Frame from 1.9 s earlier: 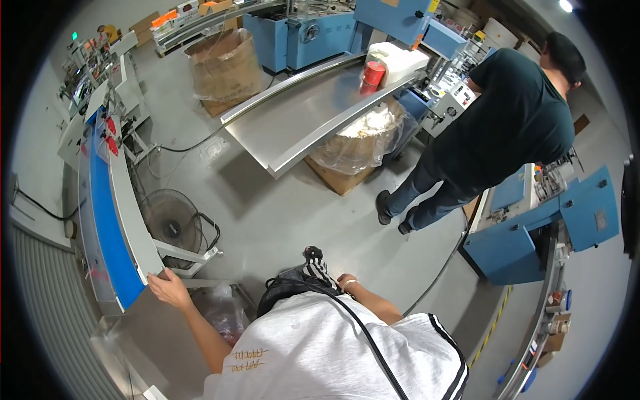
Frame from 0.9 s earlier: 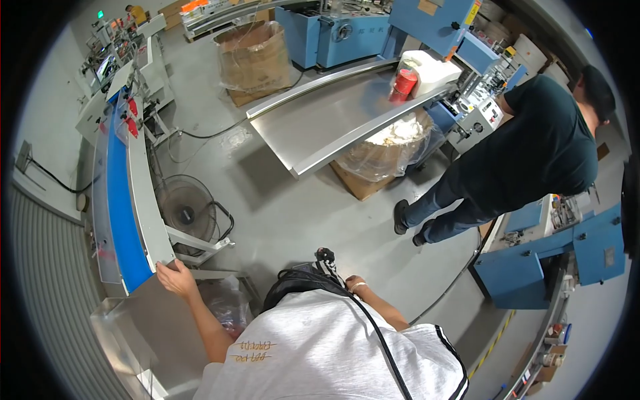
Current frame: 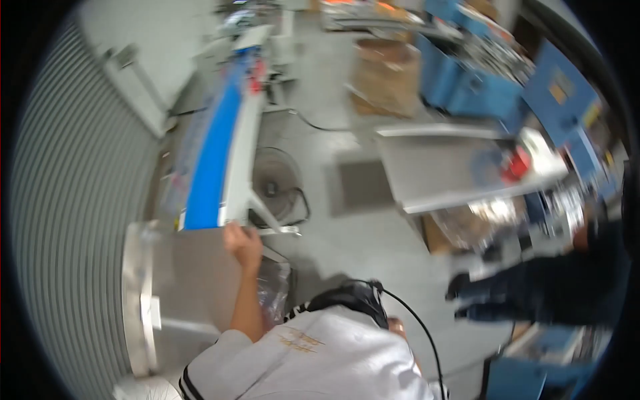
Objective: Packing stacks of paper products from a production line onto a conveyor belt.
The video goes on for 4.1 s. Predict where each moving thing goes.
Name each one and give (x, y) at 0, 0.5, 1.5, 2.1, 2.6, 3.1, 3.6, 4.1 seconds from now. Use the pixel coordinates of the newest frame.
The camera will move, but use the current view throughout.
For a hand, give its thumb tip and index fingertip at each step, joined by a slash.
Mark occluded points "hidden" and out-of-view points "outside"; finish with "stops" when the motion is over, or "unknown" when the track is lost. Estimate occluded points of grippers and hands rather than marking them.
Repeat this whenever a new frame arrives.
left hand: (251, 229)/(233, 219) (251, 225)/(234, 217) (231, 238)/(215, 231) (326, 327)/(318, 318) (395, 356)/(393, 339) (426, 346)/(427, 329) (479, 267)/(476, 258) (499, 214)/(496, 209)
right hand: (384, 322)/(383, 320) (380, 323)/(378, 323) (381, 325)/(381, 325) (395, 371)/(395, 369) (408, 384)/(409, 384) (426, 367)/(428, 362) (464, 319)/(465, 320) (503, 222)/(501, 219)

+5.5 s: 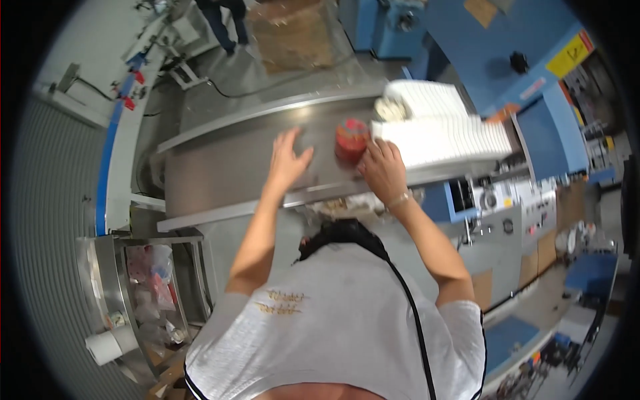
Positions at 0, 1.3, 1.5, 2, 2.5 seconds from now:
red can: (351, 141) (350, 166) (345, 165) stops
clear jar with white filling: (390, 109) (390, 117) (387, 114) (375, 112) (381, 107)
left hand: (310, 151)/(299, 128) (349, 175)/(332, 143) (312, 178)/(304, 164) stops
right hand: (362, 167)/(367, 157) (388, 122)/(390, 114) (387, 123)/(388, 112) (370, 118)/(377, 107) (352, 137)/(353, 128)

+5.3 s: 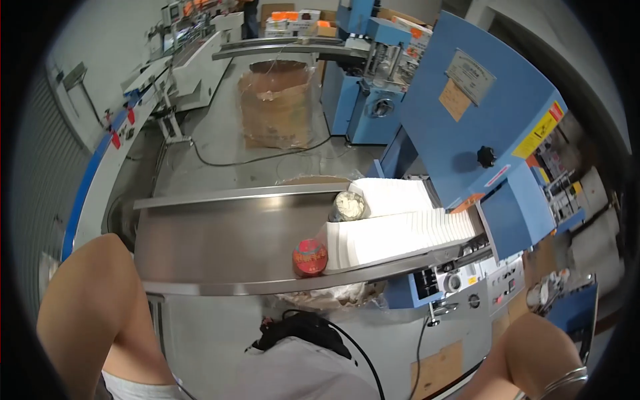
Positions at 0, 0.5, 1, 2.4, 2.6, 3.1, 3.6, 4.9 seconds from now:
red can: (310, 257) (310, 257) (310, 257) (310, 257) (307, 248) (302, 245) (288, 228) (262, 208)
clear jar with white filling: (348, 206) (348, 206) (348, 206) (340, 197) stops
long row of white napkin stacks: (390, 238) (390, 238) (390, 238) (390, 238) (390, 238) (390, 238) (390, 238) (411, 229)

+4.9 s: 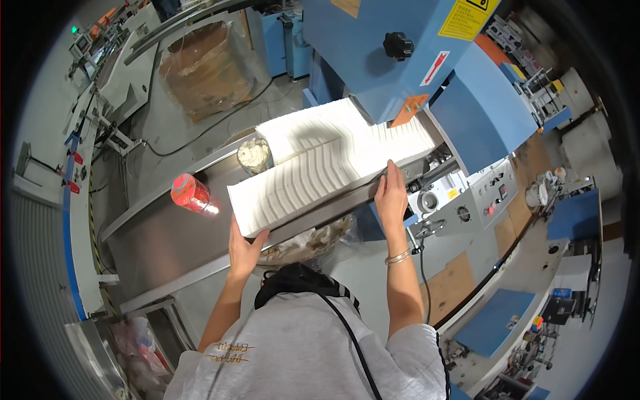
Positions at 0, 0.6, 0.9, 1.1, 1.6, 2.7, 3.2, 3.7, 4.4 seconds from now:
red can: (193, 195) (193, 195) (193, 195) (193, 195) (193, 195) (333, 170) (350, 171) stops
long row of white napkin stacks: (313, 182) (303, 180) (303, 185) (294, 189) (181, 232) (202, 221) (194, 224) (177, 239) (136, 248)
left hand: (265, 232)/(240, 209) (257, 222)/(241, 204) (275, 203)/(255, 194) (263, 213)/(249, 193) (161, 255)/(162, 248) (171, 250)/(163, 239) (163, 246)/(166, 239) (142, 252)/(150, 245) (130, 272)/(129, 257)
right hand: (385, 178)/(392, 161) (373, 160)/(385, 163) (367, 169)/(376, 161) (349, 184)/(361, 170) (225, 225)/(252, 193) (325, 170)/(353, 147) (253, 169)/(269, 173) (239, 186)/(243, 194) (171, 232)/(176, 207)

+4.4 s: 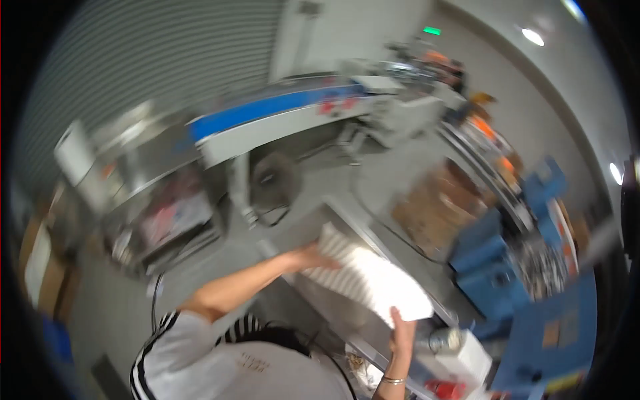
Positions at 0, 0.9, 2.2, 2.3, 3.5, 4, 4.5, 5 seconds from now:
long row of white napkin stacks: (370, 276) (163, 154) (150, 145) stops
small white napkin stack: hidden hidden hidden hidden (203, 136) (255, 104) (286, 97) (286, 97)
small white napkin stack: hidden hidden hidden hidden hidden hidden (230, 107) (242, 47)
left hand: (337, 266)/(339, 250) (142, 157)/(148, 167) (202, 137)/(204, 137) (199, 137)/(202, 137) (197, 144)/(189, 131) (192, 147)/(191, 137) (186, 148)/(183, 136) (187, 145)/(183, 135)
right hand: (391, 310)/(403, 300) (194, 143)/(197, 142) (155, 127)/(146, 123) (169, 123)/(160, 119) (211, 139)/(209, 136) (235, 120)/(236, 110) (244, 113)/(250, 115) (203, 143)/(199, 139)

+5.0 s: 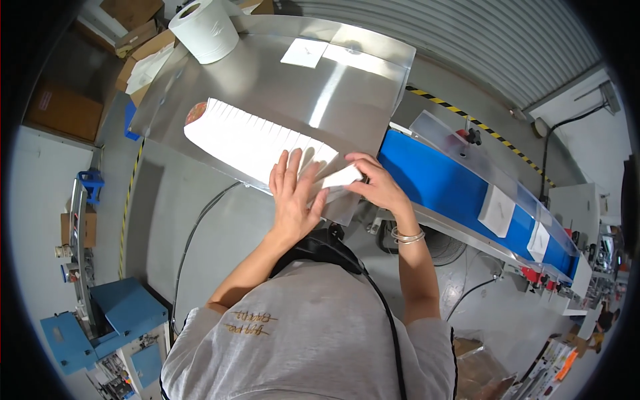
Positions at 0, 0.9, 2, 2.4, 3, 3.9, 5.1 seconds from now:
small white napkin stack: (340, 178) (499, 212) (499, 212) (499, 212) hidden hidden hidden
small white napkin stack: hidden (352, 170) (536, 233) (536, 233) (536, 233) hidden hidden
small white napkin stack: hidden hidden hidden (355, 163) (447, 175) (523, 225) (523, 225)
left hand: (314, 186)/(316, 167) (299, 179)/(302, 158) (293, 183)/(303, 170) (283, 170)/(282, 152) (282, 173)/(289, 156) (273, 170)/(280, 154) (261, 160)/(262, 142)
right hand: (352, 182)/(354, 164) (382, 166)/(385, 162) (384, 170)/(399, 140) (374, 155)/(376, 150) (439, 159)/(463, 161) (399, 160)/(415, 143) (364, 154)/(368, 157)

